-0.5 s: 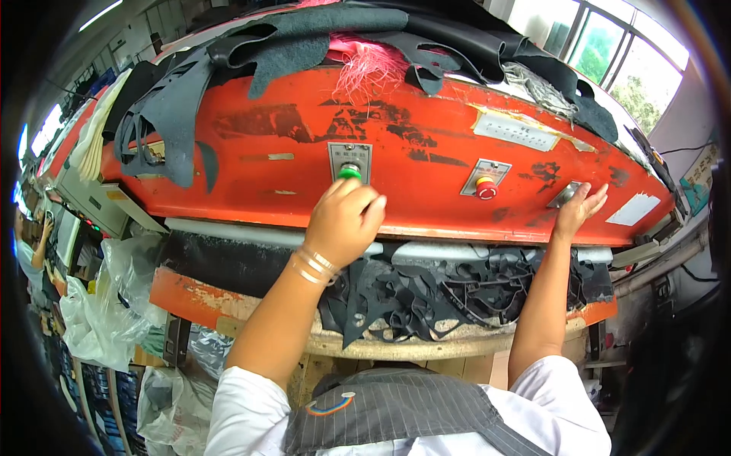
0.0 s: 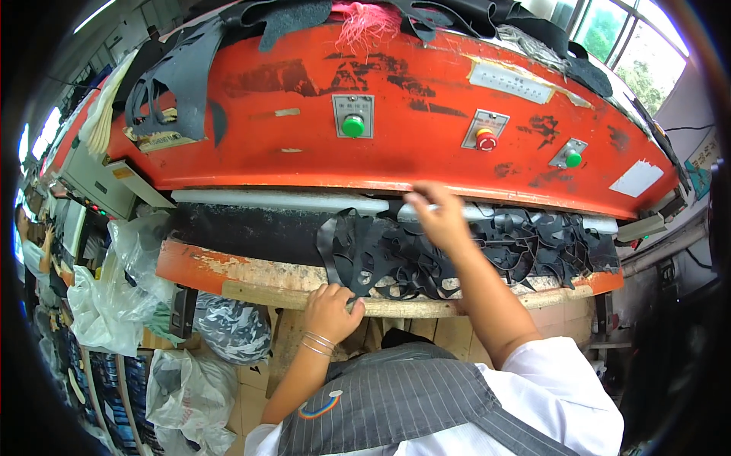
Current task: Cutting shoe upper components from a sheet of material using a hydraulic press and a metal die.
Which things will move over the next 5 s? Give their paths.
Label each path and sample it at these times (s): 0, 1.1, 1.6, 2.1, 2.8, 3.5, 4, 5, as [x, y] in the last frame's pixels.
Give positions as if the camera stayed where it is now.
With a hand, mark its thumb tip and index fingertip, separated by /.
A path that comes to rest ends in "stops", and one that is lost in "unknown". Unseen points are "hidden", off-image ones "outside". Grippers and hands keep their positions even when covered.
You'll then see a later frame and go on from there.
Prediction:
black leather sheet: [428, 256] [428, 256] [428, 256] [428, 256] [428, 256] [428, 256] [443, 170] [445, 173]
small black die with white lettering: hidden [346, 271] [379, 310] hidden hidden [394, 247] stops
left hand: [359, 302]/[351, 299] [342, 279]/[334, 257] [385, 317]/[373, 315] [337, 390]/[350, 387] outside [282, 183]/[286, 184] [342, 129]/[335, 141] [269, 182]/[261, 187]
right hand: [417, 195]/[420, 184] [348, 287]/[349, 267] [389, 324]/[391, 309] [435, 250]/[425, 239] [467, 179]/[461, 161] [519, 209]/[532, 197] [525, 204]/[534, 207] [561, 231]/[564, 230]

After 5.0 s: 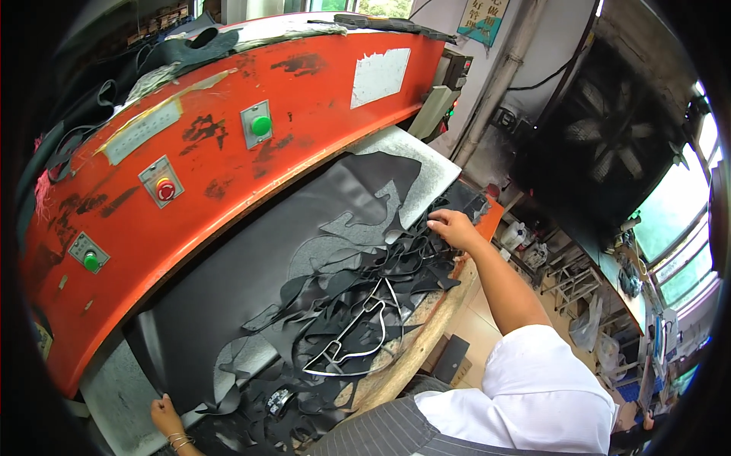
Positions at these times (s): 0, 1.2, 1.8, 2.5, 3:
black leather sheet: [274, 268] [253, 297] stops
large curved metal cutting die: [360, 334] [370, 272] [368, 218] [370, 220] [374, 216]
left hand: [164, 397]/[165, 406] [244, 389]/[221, 377] [358, 274]/[341, 268] [350, 281]/[341, 279] [354, 278]/[348, 274]
right hand: [429, 223]/[431, 216] [355, 206]/[353, 203] [377, 186]/[378, 187] [425, 205]/[401, 185] [426, 200]/[407, 179]

